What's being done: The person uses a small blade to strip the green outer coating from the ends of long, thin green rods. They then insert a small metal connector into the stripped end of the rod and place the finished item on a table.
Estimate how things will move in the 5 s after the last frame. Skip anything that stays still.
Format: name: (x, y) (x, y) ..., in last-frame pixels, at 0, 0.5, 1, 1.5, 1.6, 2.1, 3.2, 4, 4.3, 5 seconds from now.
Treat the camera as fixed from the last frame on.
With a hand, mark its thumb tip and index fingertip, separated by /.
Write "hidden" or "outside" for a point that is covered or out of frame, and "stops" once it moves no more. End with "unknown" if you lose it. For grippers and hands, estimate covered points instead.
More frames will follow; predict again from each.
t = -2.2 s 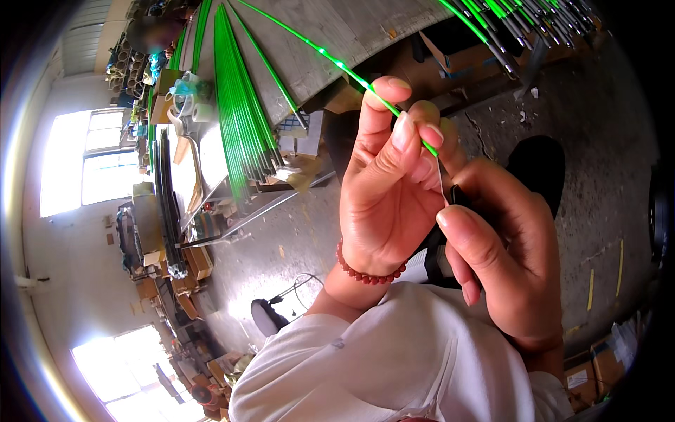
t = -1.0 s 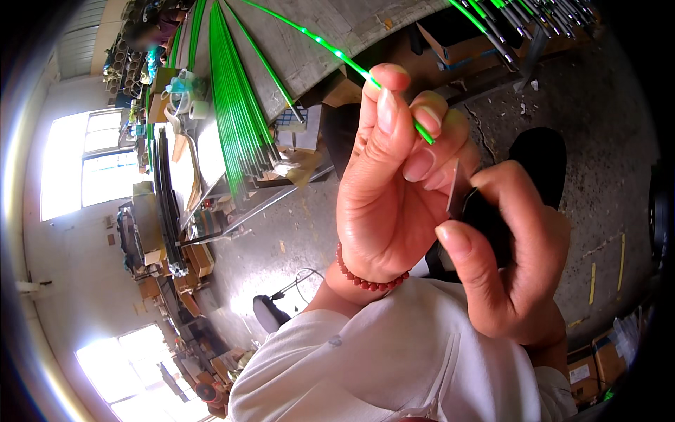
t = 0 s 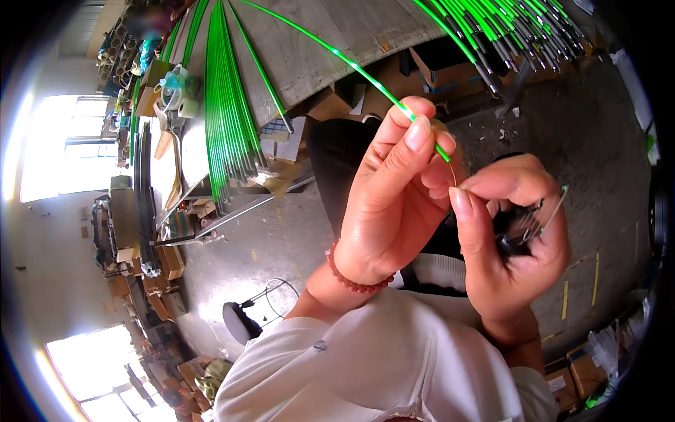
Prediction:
long green rod with dark end: (343, 58) (332, 68) (304, 90) (235, 103) (224, 104) (278, 51) (235, 73) (250, 56) (227, 68) (283, 28)
black utility knife: (527, 227) (536, 273) (548, 218) (458, 113) (437, 94) outside hidden (375, 66) (429, 107) (590, 75)
left hand: (407, 126)/(416, 103) (396, 121)/(425, 103) (348, 117)/(416, 93) (321, 132)/(345, 109) (306, 142)/(331, 120) (280, 241)/(297, 244) (190, 123)/(160, 110) (389, 170)/(409, 164) (358, 141)/(365, 132) (339, 143)/(339, 131)
right hand: (461, 193)/(478, 183) (480, 237)/(508, 226) (522, 191)/(526, 177) (439, 126)/(435, 89) (414, 101)/(404, 68) outside (633, 156)/(633, 153) (331, 47)/(339, 55) (393, 74)/(396, 71) (579, 9)/(569, 9)

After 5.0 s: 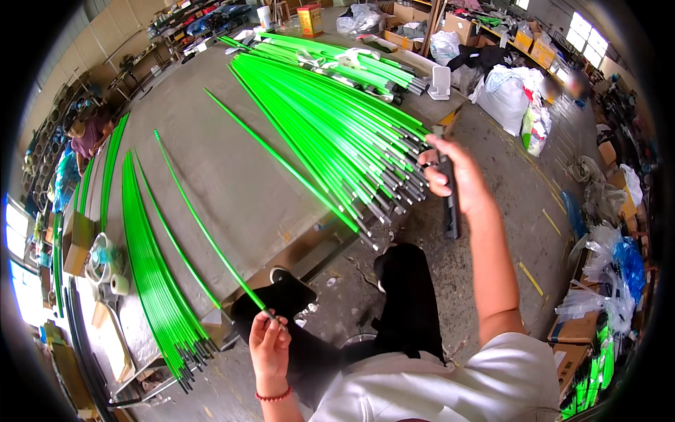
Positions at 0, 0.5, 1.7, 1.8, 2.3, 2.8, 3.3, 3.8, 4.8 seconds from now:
long green rod with dark end: (206, 232) (212, 207) (255, 275) (252, 275) (189, 246) (166, 248) stops
black utility knife: (449, 195) (413, 89) hidden hidden hidden hidden hidden hidden hidden
small metal connector: hidden hidden (319, 334) (319, 335) (339, 332) (348, 332) (355, 324) (371, 301) (374, 322)
long green rod with dark end: (169, 232) (169, 232) (169, 232) (169, 232) (169, 232) (155, 246) hidden hidden hidden
long green rod with dark end: (285, 164) (285, 164) (285, 164) (285, 164) (285, 164) (285, 164) (285, 164) (301, 215) (312, 249)
left hand: (273, 322)/(269, 313) (277, 311)/(274, 302) (319, 337)/(319, 322) (310, 327)/(311, 319) (262, 302)/(239, 288) (187, 286)/(170, 272) (336, 234)/(343, 233) (343, 263)/(353, 261) (353, 304)/(363, 291)
right hand: (438, 141)/(429, 141) (417, 95)/(414, 86) (323, 336)/(331, 350) (323, 342)/(332, 355) (340, 336)/(351, 348) (350, 335)/(360, 347) (360, 330)/(366, 339) (375, 308)/(381, 320) (372, 326)/(379, 336)

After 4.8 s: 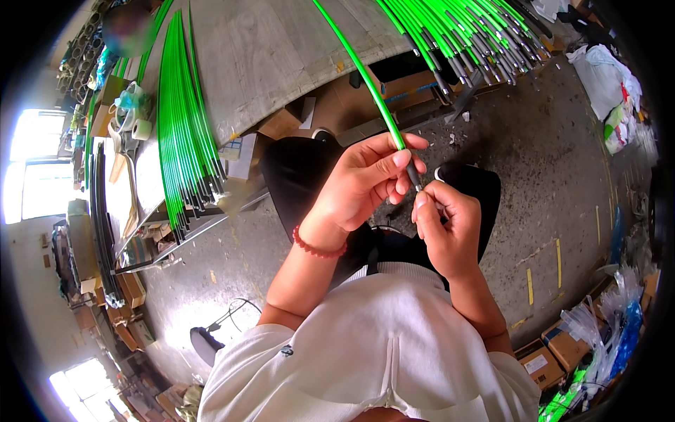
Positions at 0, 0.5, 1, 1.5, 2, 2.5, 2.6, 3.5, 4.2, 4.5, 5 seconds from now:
small metal connector: (420, 191) (404, 196) (395, 188) (391, 191) hidden hidden hidden hidden hidden (388, 204) (400, 206)
long green rod with dark end: (366, 79) (294, 46) (282, 43) (285, 48) (307, 21) (385, 75) (396, 95) (322, 36) (327, 36) (314, 40) (199, 73)
left hand: (403, 152)/(420, 143) (394, 168)/(397, 170) (385, 197)/(392, 165) (382, 199)/(394, 175) (393, 133)/(401, 133) (445, 162)/(457, 179) (467, 210)/(475, 222) (397, 166)/(369, 115) (394, 202)/(395, 180) (383, 181)/(383, 175) (240, 143)/(235, 136)
right hand: (417, 196)/(420, 215) (403, 197)/(405, 211) (396, 194)/(398, 216) (392, 196)/(397, 219) (424, 219)/(428, 227) (492, 260)/(496, 260) (492, 263)/(496, 264) (415, 208)/(417, 216) (394, 195)/(387, 218) (387, 206)/(383, 230) (398, 211)/(407, 235)

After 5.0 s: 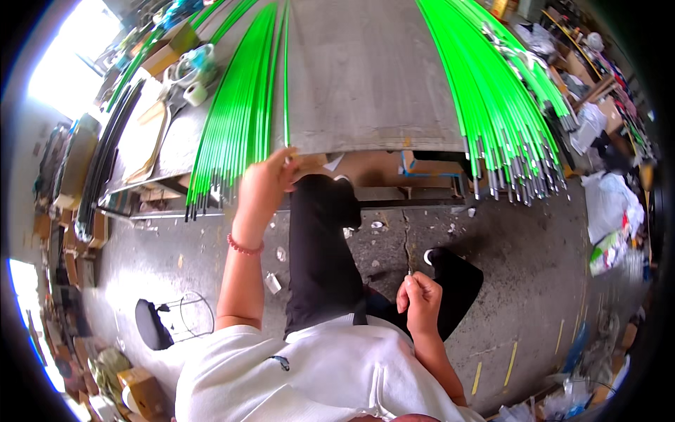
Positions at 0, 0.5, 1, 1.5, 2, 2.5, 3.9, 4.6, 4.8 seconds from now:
small metal connector: (409, 274) (408, 277) (424, 276) (445, 257) (433, 265) (430, 270) (436, 271) (431, 268) (427, 268)
long green rod with dark end: (286, 79) (274, 92) stops
long green rod with dark end: hidden (461, 102) (443, 94) (428, 82) (441, 165) (441, 175) (447, 189) (416, 124) (411, 118)
left hand: (299, 165)/(296, 155) (454, 172)/(451, 175) (453, 175)/(456, 187) (447, 209)/(450, 204) (431, 230)/(441, 228) (430, 235)/(440, 232) (437, 249)/(447, 242) (435, 256)/(433, 257) (432, 256)/(425, 257)
right hand: (407, 278)/(407, 299) (406, 283)/(403, 299) (424, 283)/(421, 296) (440, 264)/(437, 280) (432, 271)/(427, 289) (428, 277)/(427, 292) (434, 276)/(424, 295) (431, 272)/(419, 283) (425, 271)/(419, 282)

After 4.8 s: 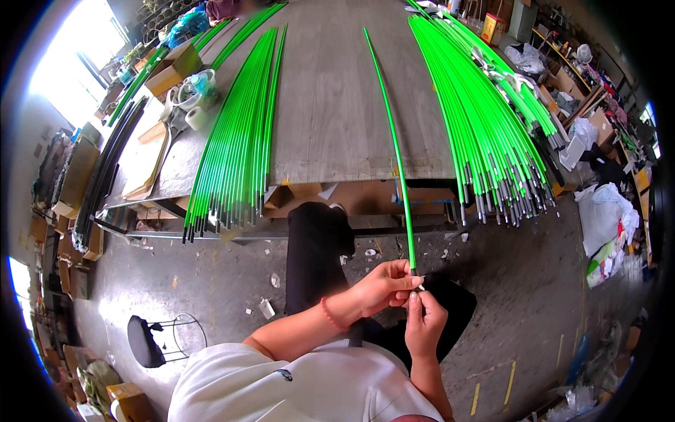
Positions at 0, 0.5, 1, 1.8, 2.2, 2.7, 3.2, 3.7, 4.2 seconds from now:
small metal connector: (416, 291) (418, 285) hidden hidden hidden hidden (413, 291) (412, 296) (399, 298)
long green rod with dark end: (398, 148) (398, 149) (404, 152) (423, 215) (439, 251) (430, 182) (402, 191) (400, 194) (364, 168)
left hand: (420, 279)/(413, 280) (405, 291)/(427, 275) (412, 296)/(429, 280) (445, 266)/(450, 281) (451, 370)/(452, 382) (439, 258)/(432, 219) (402, 292)/(421, 270) (402, 293)/(414, 281) (390, 253)/(399, 237)
right hand: (413, 294)/(408, 305) (420, 288)/(413, 311) (425, 287)/(413, 295) (488, 400)/(479, 402) (475, 403)/(468, 406) (465, 348)/(453, 365) (416, 294)/(405, 308) (412, 300)/(405, 316) (399, 305)/(392, 321)

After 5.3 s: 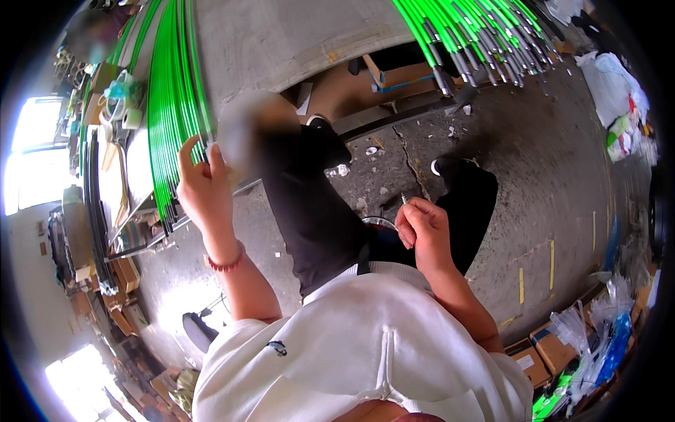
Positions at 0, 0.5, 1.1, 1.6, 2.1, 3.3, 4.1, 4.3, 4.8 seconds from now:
small metal connector: (404, 199) (433, 196) (435, 186) (432, 193) (418, 198) (401, 212) (448, 183) stops
long green rod with dark end: (416, 34) (411, 25) (393, 73) (395, 88) (316, 33) (197, 54) (205, 64) stops
long green rod with dark end: hidden hidden hidden hidden hidden hidden (398, 14) (404, 45) (403, 51)
left hand: (221, 145)/(205, 135) (425, 59)/(434, 70) (416, 133)/(433, 127) (423, 159)/(432, 158) (414, 177)/(413, 175) (278, 130)/(257, 109) (432, 75)/(444, 84) (433, 119)/(449, 117) (433, 138)/(451, 132)
right hand: (406, 207)/(401, 226) (435, 202)/(427, 222) (432, 195)/(435, 216) (430, 198)/(428, 216) (418, 205)/(416, 215) (403, 221)/(410, 233) (443, 192)/(445, 206) (441, 184)/(443, 200) (442, 189)/(445, 205)

